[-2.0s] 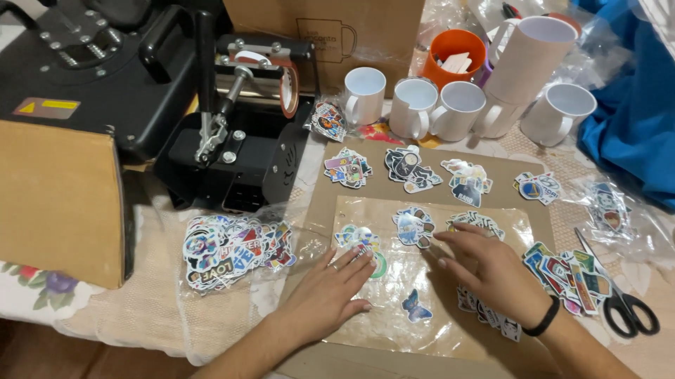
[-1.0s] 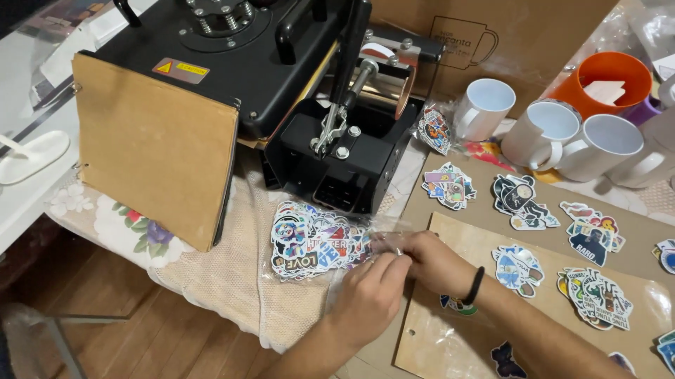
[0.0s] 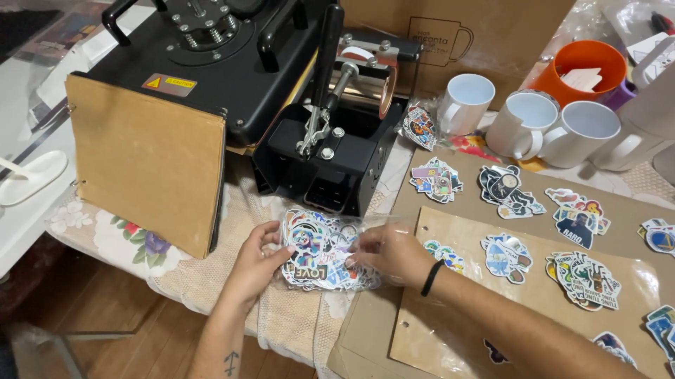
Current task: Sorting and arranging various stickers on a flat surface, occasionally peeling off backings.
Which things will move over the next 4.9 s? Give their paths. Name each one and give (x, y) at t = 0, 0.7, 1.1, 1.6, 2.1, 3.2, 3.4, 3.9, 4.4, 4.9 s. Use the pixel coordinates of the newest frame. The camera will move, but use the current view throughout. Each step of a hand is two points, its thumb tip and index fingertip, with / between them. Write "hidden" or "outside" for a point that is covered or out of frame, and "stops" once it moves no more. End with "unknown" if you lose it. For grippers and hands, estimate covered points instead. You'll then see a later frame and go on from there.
clear plastic bag of stickers: (327, 251) (337, 258) (345, 258) (381, 267) (436, 258) (478, 259) (478, 258) (479, 261) (487, 259) (468, 257)
left hand: (297, 251)/(279, 223) (307, 255)/(297, 228) (318, 256)/(304, 227) (343, 258)/(349, 240) (386, 237)/(405, 221) (437, 239)/(452, 220) (432, 238)/(449, 218) (435, 238)/(448, 222) (439, 244)/(430, 226) (446, 268)/(425, 228)
right hand: (351, 262)/(354, 250) (347, 255)/(337, 246) (339, 259)/(342, 254) (385, 261)/(390, 263) (494, 240)/(452, 233) (487, 249)/(484, 238) (487, 245)/(487, 245) (478, 258)/(480, 251) (510, 244)/(505, 237) (478, 230)/(460, 212)

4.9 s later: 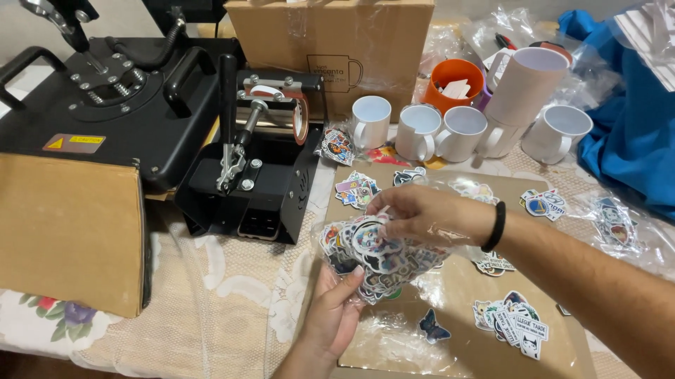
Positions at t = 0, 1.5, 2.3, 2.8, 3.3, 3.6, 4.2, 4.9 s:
clear plastic bag of stickers: (382, 256) (251, 304) (208, 301) stops
bunch of assorted stickers: hidden (312, 250) (342, 238) (351, 254) (360, 243) (369, 234) (397, 268) (338, 231)
blue-haired girl sticker: hidden (318, 234) (348, 222) (364, 242) (366, 238) (380, 232) (406, 270) (427, 241)
yellow and green crest sticker: hidden (324, 285) (336, 287) (345, 288) hidden hidden hidden hidden
black cat "WHAT?" sticker: hidden (296, 271) (313, 260) (325, 253) (333, 235) (346, 222) (374, 256) (313, 218)
left hand: (362, 270)/(346, 238) (225, 321)/(211, 291) (180, 313)/(119, 297) (307, 257)/(334, 236) (359, 237)/(362, 224) (368, 231)/(369, 224) (406, 285)/(404, 266) (350, 241)/(336, 224)
right hand: (382, 230)/(368, 218) (315, 239)/(310, 230) (347, 228)/(343, 216) (361, 249)/(360, 247) (374, 248)/(379, 214) (402, 223)/(408, 201) (408, 307)/(416, 280) (446, 254)/(440, 249)

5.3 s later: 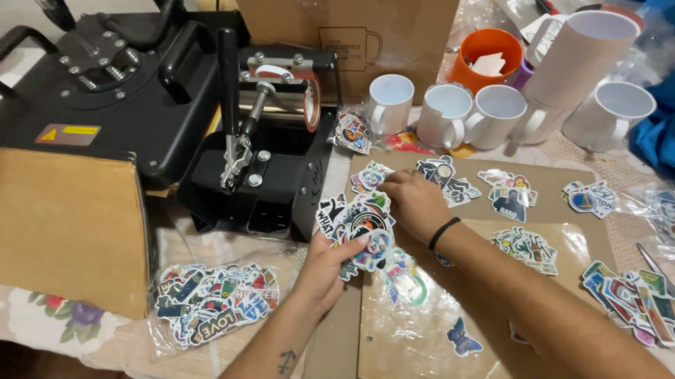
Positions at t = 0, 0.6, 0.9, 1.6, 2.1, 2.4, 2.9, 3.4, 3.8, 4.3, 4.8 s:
bunch of assorted stickers: (356, 228) (351, 231) (344, 229) (340, 225) (339, 224) (342, 226) (344, 226) (349, 225) stops
purple and blue cartoon sticker: (372, 247) (366, 249) (388, 200) (372, 179) (372, 179) hidden hidden hidden hidden hidden hidden
black-haired character sticker: hidden hidden (354, 238) (350, 231) (345, 235) (374, 163) (373, 176) (373, 176) hidden hidden hidden
round black and orange sticker: (364, 224) (359, 223) (353, 221) (349, 212) (347, 216) (350, 224) (353, 224) (355, 223) (372, 159) (352, 175) (352, 175)
black cat "WHAT?" sticker: (330, 217) (328, 221) (318, 217) (318, 214) (319, 213) (316, 214) (322, 212) (327, 214) (324, 216) (328, 212) (330, 214)
left hand: (364, 240)/(357, 221) (358, 225)/(353, 220) (349, 219)/(341, 219) (335, 217)/(334, 217) (330, 224)/(332, 224) (333, 218)/(338, 218) (337, 215)/(341, 218) (360, 240)/(348, 222) (356, 239)/(342, 222) (352, 242)/(339, 226) (355, 246)/(344, 226)
right hand: (390, 201)/(383, 195) (382, 251)/(376, 231) (388, 210)/(389, 200) (357, 244)/(346, 213) (353, 238)/(353, 233) (375, 169)/(381, 161) (357, 244)/(351, 220) (364, 227)/(355, 217) (384, 167)/(379, 157) (362, 237)/(349, 220) (366, 236)/(356, 223)

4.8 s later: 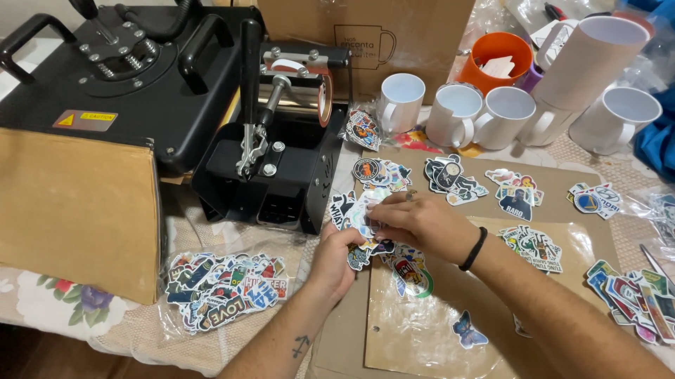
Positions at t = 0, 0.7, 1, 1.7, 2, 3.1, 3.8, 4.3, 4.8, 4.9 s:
bunch of assorted stickers: (361, 222) (359, 223) (362, 225) (364, 227) (362, 226) (375, 233) (374, 232) (381, 237) stops
pale pastel sticker: (366, 214) (366, 211) (369, 211) (371, 212) (375, 203) (383, 177) stops
blue and white striped sticker: hidden hidden hidden hidden (372, 221) (382, 224) (408, 205) (453, 238) (461, 239) (461, 239)
yellow and green crest sticker: (359, 257) (359, 255) (361, 256) (362, 259) (362, 259) (368, 266) (364, 263) (368, 268) (372, 262) (372, 261)
black cat "WHAT?" sticker: (342, 210) (341, 210) (343, 211) (345, 214) (345, 213) (358, 217) (353, 216) (357, 220) stops
left hand: (366, 241)/(355, 222) (374, 235)/(364, 218) (372, 231)/(361, 216) (378, 236)/(368, 216) (380, 236)/(368, 217) (382, 247)/(378, 226) (373, 241)/(367, 228) (381, 239)/(377, 228) (381, 238)/(365, 232) (380, 238)/(369, 226)
right hand: (377, 232)/(368, 218) (378, 217)/(374, 213) (377, 225)/(374, 218) (383, 224)/(377, 221) (391, 206)/(380, 203) (386, 244)/(384, 223) (418, 209)/(408, 203) (468, 252)/(456, 239) (382, 281)/(378, 275) (389, 283)/(378, 271)

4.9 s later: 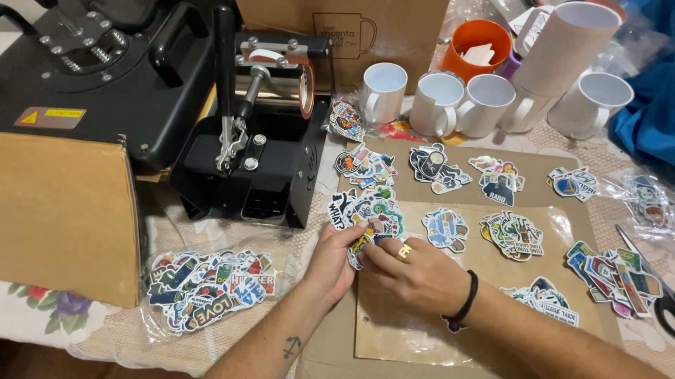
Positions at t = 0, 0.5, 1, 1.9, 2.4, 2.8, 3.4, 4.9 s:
bunch of assorted stickers: (366, 220) (369, 221) (362, 220) (351, 207) (355, 207) (347, 205) (339, 200) (351, 206)
yellow and green crest sticker: (360, 247) (373, 244) (368, 147) stops
grey and black character sticker: hidden hidden (360, 249) (357, 237) (429, 248) (462, 265) (363, 158) (369, 159)
dark blue race car sticker: hidden hidden (378, 240) (370, 223) (367, 231) (361, 231) (353, 226) (571, 177)
black cat "WHAT?" sticker: (342, 210) (344, 212) (336, 208) (325, 201) (329, 202) (322, 200) (312, 196) (326, 203)
left hand: (367, 224)/(356, 213) (370, 227)/(365, 210) (361, 217)/(355, 211) (349, 207)/(341, 208) (357, 211)/(347, 207) (351, 209)/(345, 186) (339, 201)/(333, 197) (352, 214)/(347, 210)
right hand: (376, 267)/(365, 257) (390, 270)/(382, 253) (374, 153)/(374, 155) (354, 244)/(364, 250) (432, 260)/(433, 266) (469, 276)/(456, 277) (373, 167)/(367, 153) (586, 178)/(584, 186)

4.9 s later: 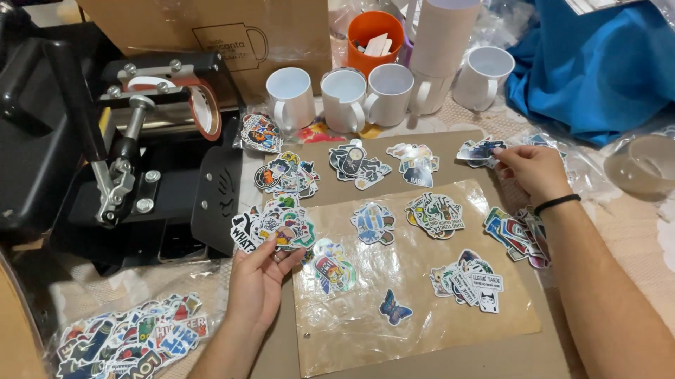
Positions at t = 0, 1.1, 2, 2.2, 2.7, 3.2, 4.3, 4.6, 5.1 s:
bunch of assorted stickers: (274, 228) (374, 251) (425, 237) (408, 259) (398, 271) (423, 233) (506, 277) (459, 302) (445, 288)
black cat "WHAT?" sticker: (247, 232) (349, 246) (338, 242) (348, 250) (356, 251) (354, 245) (427, 308) (399, 279) (395, 272)
left hand: (276, 237)/(271, 233) (366, 252)/(390, 265) (338, 246)/(321, 234) (350, 253)/(344, 245) (352, 255)/(344, 236) (344, 246)/(337, 234) (404, 317)/(399, 319) (390, 294)/(374, 264) (390, 293)/(371, 263)
right hand: (494, 151)/(495, 158) (384, 263)/(386, 233) (422, 233)/(416, 218) (406, 258)/(391, 235) (397, 276)/(381, 265) (423, 240)/(412, 224) (524, 286)/(495, 271) (468, 310)/(450, 296) (460, 290)/(433, 283)

